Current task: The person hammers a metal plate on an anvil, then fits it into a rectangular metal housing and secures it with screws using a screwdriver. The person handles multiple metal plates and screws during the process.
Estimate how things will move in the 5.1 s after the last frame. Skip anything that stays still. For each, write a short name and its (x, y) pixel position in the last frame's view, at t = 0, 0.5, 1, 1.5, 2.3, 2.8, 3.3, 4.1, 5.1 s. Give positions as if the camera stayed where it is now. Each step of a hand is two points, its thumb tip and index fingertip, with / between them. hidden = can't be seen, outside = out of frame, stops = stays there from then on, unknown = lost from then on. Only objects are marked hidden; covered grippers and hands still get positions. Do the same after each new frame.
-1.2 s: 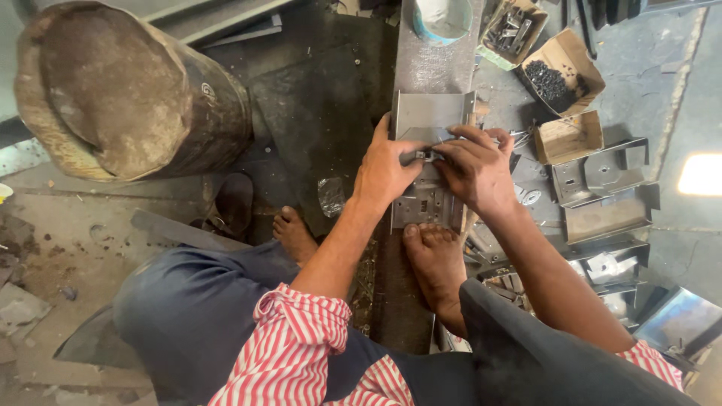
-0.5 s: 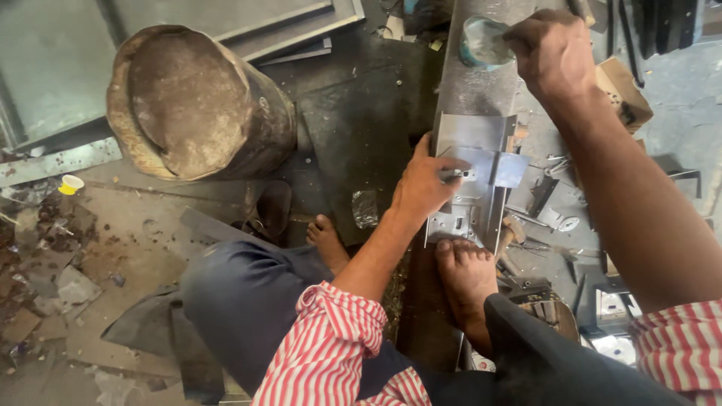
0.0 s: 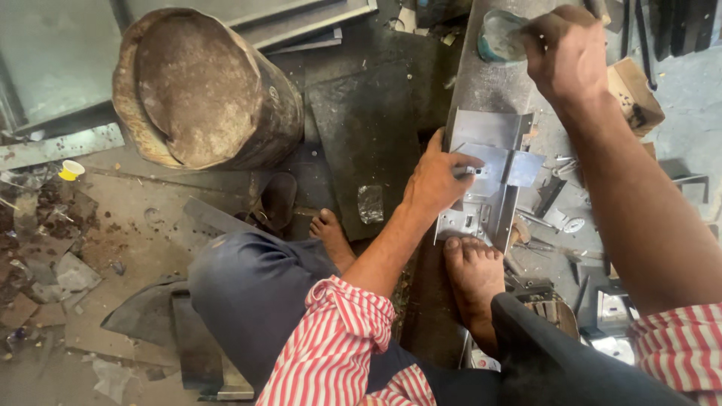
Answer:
steel lock housing with sliding plate: (483, 178) (488, 179) (492, 183) (492, 183) (489, 183) (490, 182) (492, 182) (490, 183) (535, 181)
small dark key with shiny tip: (465, 170) (468, 173) (467, 175) (467, 176) (464, 174) (466, 173) (465, 173) (462, 173) (474, 129)
thin metal pin: (521, 39) (509, 109) (498, 178) (491, 173) (487, 173) (484, 171) hidden hidden hidden
left hand: (472, 179)/(481, 165) (471, 183)/(480, 165) (471, 184)/(480, 166) (471, 185)/(480, 166) (470, 185)/(478, 164) (471, 183)/(479, 163) (471, 183)/(478, 161) (471, 182)/(480, 162) (481, 138)/(480, 122)
right hand: (533, 41)/(527, 40) (548, 118)/(548, 115) (507, 186)/(507, 177) (494, 180)/(500, 175) (493, 182)/(495, 170) (488, 178)/(489, 170) (479, 171)/(490, 174) (481, 182)/(482, 176) (520, 217)/(528, 205)

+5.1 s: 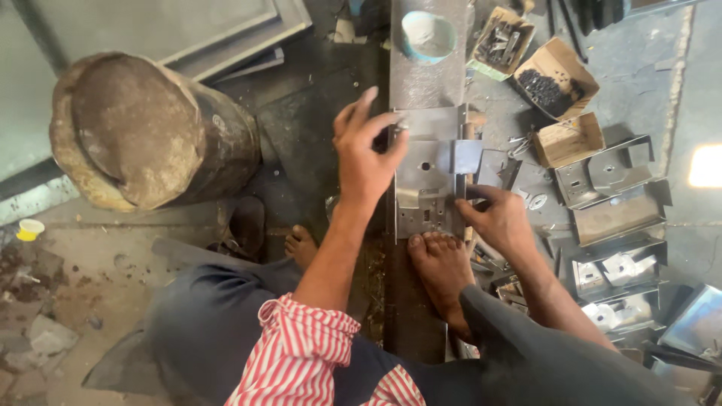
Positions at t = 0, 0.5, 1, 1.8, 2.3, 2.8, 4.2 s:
steel lock housing with sliding plate: (429, 173) (613, 156) (694, 236) (704, 215) stops
small dark key with shiny tip: (395, 130) (380, 137) (373, 165) (371, 205) (374, 201) (379, 168) (363, 176)
steel lock housing with sliding plate: (618, 268) (618, 268) (618, 268) (618, 268) (624, 286) (613, 261) (434, 151)
left hand: (403, 138)/(398, 123) (384, 144)/(378, 127) (377, 170)/(372, 156) (371, 207)/(370, 201) (374, 204)/(374, 197) (378, 174)/(376, 166) (365, 181)/(361, 170)
right hand: (462, 204)/(469, 191) (548, 203)/(553, 198) (620, 256)/(622, 261) (594, 302)/(601, 310) (607, 312)/(610, 313) (605, 301)/(610, 301) (559, 253)/(569, 263)

